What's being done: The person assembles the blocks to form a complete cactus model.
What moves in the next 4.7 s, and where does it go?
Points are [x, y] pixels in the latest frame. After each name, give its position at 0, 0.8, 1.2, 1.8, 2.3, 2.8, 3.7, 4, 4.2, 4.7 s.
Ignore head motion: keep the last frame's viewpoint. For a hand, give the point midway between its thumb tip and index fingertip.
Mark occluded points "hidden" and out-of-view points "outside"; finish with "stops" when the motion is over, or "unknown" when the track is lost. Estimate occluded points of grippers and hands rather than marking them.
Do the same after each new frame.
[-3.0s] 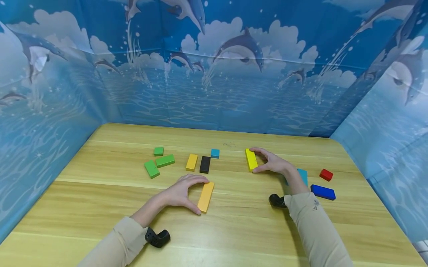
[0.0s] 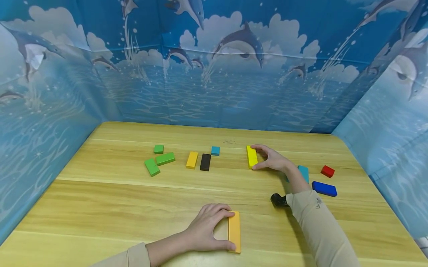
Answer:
long yellow block: [252, 156] [237, 172] [234, 182] [234, 188] [234, 188] [234, 189] [234, 194] stops
left hand: [242, 230] [241, 224] [241, 225] [241, 225] [241, 223] [241, 221] [242, 222] [242, 222] [242, 221] [239, 214]
right hand: [258, 156] [242, 172] [239, 182] [239, 190] [241, 185] [240, 186] [239, 192] stops

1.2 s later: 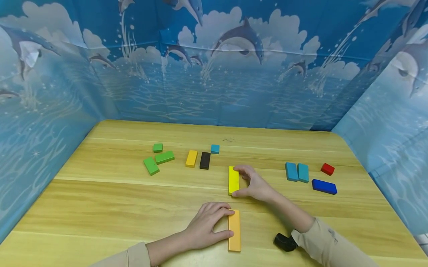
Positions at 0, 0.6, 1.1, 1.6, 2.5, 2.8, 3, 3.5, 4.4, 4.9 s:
long yellow block: [234, 180] [234, 187] [234, 187] [234, 188] [234, 193] stops
left hand: [241, 223] [241, 223] [241, 221] [242, 220] [242, 220] [242, 220] [242, 220] [240, 212] [241, 205] unknown
right hand: [239, 181] [239, 188] [241, 183] [240, 184] [239, 190] [239, 191] [239, 190] [239, 190] [248, 180] [307, 158]

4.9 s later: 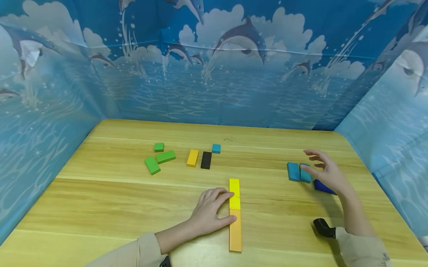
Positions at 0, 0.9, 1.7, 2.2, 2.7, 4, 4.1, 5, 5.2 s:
small red block: [330, 170] [330, 170] [330, 169] [325, 161] [288, 151] [234, 170] [235, 170] [234, 173] [234, 174]
right hand: [309, 158] [337, 166] [337, 170] [332, 162] [296, 152] [241, 170] stops

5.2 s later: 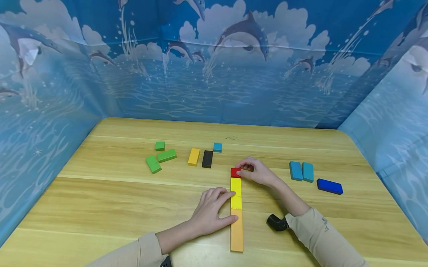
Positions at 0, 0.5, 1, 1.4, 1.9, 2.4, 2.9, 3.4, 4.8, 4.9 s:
dark blue block: [330, 186] [330, 186] [330, 186] [330, 186] [330, 186] [330, 186] [330, 186] [330, 186] [254, 189] [254, 189]
right hand: [243, 170] [243, 172] [248, 164] [277, 158] [322, 169] [345, 180] [344, 186] [343, 187] [266, 189] [266, 189]

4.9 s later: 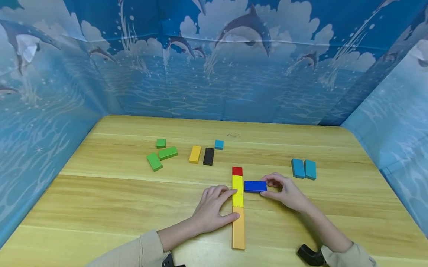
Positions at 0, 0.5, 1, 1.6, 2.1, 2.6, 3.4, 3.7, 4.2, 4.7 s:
teal rectangular block: [310, 170] [310, 170] [310, 170] [310, 170] [310, 170] [310, 169] [306, 160] [286, 159] [263, 168] [261, 171]
right hand: [268, 187] [265, 189] [265, 190] [295, 169] [321, 167] [319, 169] [315, 160] [294, 160] [272, 167] [268, 171]

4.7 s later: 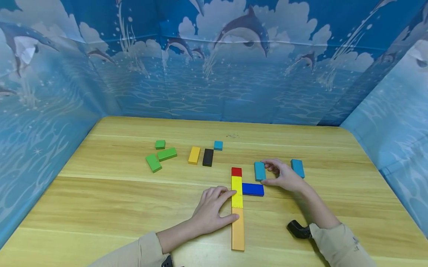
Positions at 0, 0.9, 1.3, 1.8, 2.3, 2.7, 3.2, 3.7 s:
teal rectangular block: [298, 168] [298, 168] [298, 168] [298, 168] [298, 168] [297, 168] [288, 160] [265, 154]
right hand: [267, 171] [268, 171] [268, 172] [278, 163] [303, 164] [306, 167] [295, 159] [272, 153]

